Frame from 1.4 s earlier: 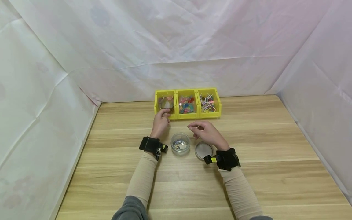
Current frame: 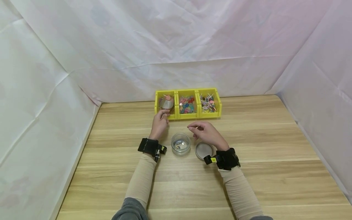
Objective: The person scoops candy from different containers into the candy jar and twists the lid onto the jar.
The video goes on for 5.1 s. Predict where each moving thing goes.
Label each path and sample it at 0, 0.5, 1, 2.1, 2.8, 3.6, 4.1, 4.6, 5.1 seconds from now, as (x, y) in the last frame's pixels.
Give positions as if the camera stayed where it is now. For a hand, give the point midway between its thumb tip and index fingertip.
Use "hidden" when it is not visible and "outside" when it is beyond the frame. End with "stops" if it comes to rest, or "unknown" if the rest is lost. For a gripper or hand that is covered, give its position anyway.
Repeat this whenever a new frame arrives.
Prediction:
metal candy scoop: (167, 106) (166, 107) (164, 108) (163, 113) (163, 115) (163, 118) (164, 120) (165, 120) (168, 121)
pink lollipop: (168, 98) (167, 99) (166, 100) (167, 104) (168, 107) (169, 110) (171, 111) (172, 112) (175, 114)
left hand: (167, 113) (165, 114) (163, 115) (161, 121) (161, 125) (159, 128) (160, 130) (161, 130) (163, 132)
right hand: (188, 129) (188, 129) (188, 129) (188, 131) (186, 132) (180, 137) (179, 140) (179, 144) (180, 144)

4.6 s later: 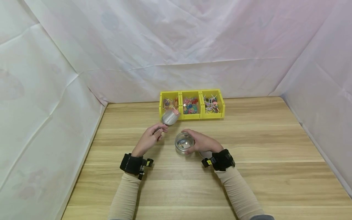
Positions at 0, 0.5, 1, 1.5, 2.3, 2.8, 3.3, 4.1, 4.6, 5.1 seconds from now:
metal candy scoop: (169, 119) (172, 121) (174, 122) (176, 123) (179, 125) (179, 126) stops
clear candy jar: (184, 143) (185, 142) (187, 139) (191, 135) (194, 134) stops
pink lollipop: (176, 112) (179, 114) (181, 115) (185, 116) (188, 119) (189, 119) (191, 120) (194, 123) (194, 124) (193, 128)
left hand: (165, 130) (167, 131) (168, 132) (169, 133) (171, 135) stops
right hand: (183, 143) (183, 143) (186, 139) (190, 134) (193, 132) stops

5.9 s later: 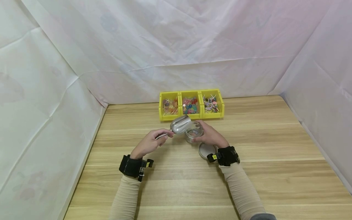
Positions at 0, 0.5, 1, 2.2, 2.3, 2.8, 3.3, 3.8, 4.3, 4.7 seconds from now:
metal candy scoop: (179, 126) (176, 124) (174, 121) (165, 115) stops
left hand: (170, 136) (169, 134) (166, 132) (161, 126) (160, 126) (160, 126) (161, 126) (163, 126) (164, 126) (166, 125)

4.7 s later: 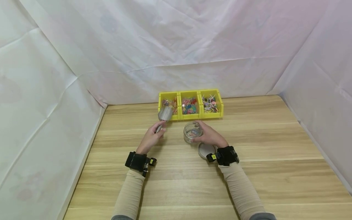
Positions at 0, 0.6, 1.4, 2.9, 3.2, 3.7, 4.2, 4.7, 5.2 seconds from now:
left hand: (165, 125) (167, 122) (169, 120) (174, 127) (176, 130) (181, 135) (184, 136) stops

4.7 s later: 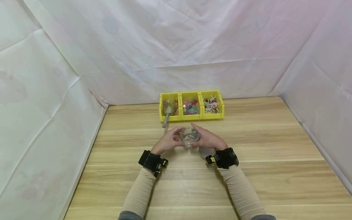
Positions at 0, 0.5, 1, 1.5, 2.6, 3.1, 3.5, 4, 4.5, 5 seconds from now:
round jar lid: (207, 152) (207, 152) (207, 152) (207, 152) (207, 151) (206, 149) (207, 148) (206, 142) (206, 134) (205, 131)
right hand: (191, 135) (190, 135) (190, 136) (193, 138) (201, 150) (202, 150) (203, 149) (202, 141) (203, 131) (203, 127)

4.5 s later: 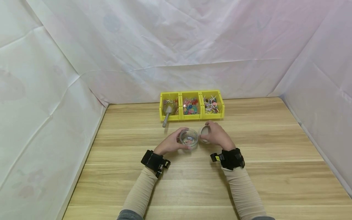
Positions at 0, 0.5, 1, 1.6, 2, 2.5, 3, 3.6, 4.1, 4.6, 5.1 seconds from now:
round jar lid: (206, 134) (206, 131) (205, 128) (204, 127) (202, 127) (198, 128) (195, 130) (193, 131) (191, 132) stops
right hand: (203, 131) (203, 127) (204, 126) (203, 125) (202, 126) (197, 125) (192, 129) (191, 129) (188, 132) (187, 133) (187, 134)

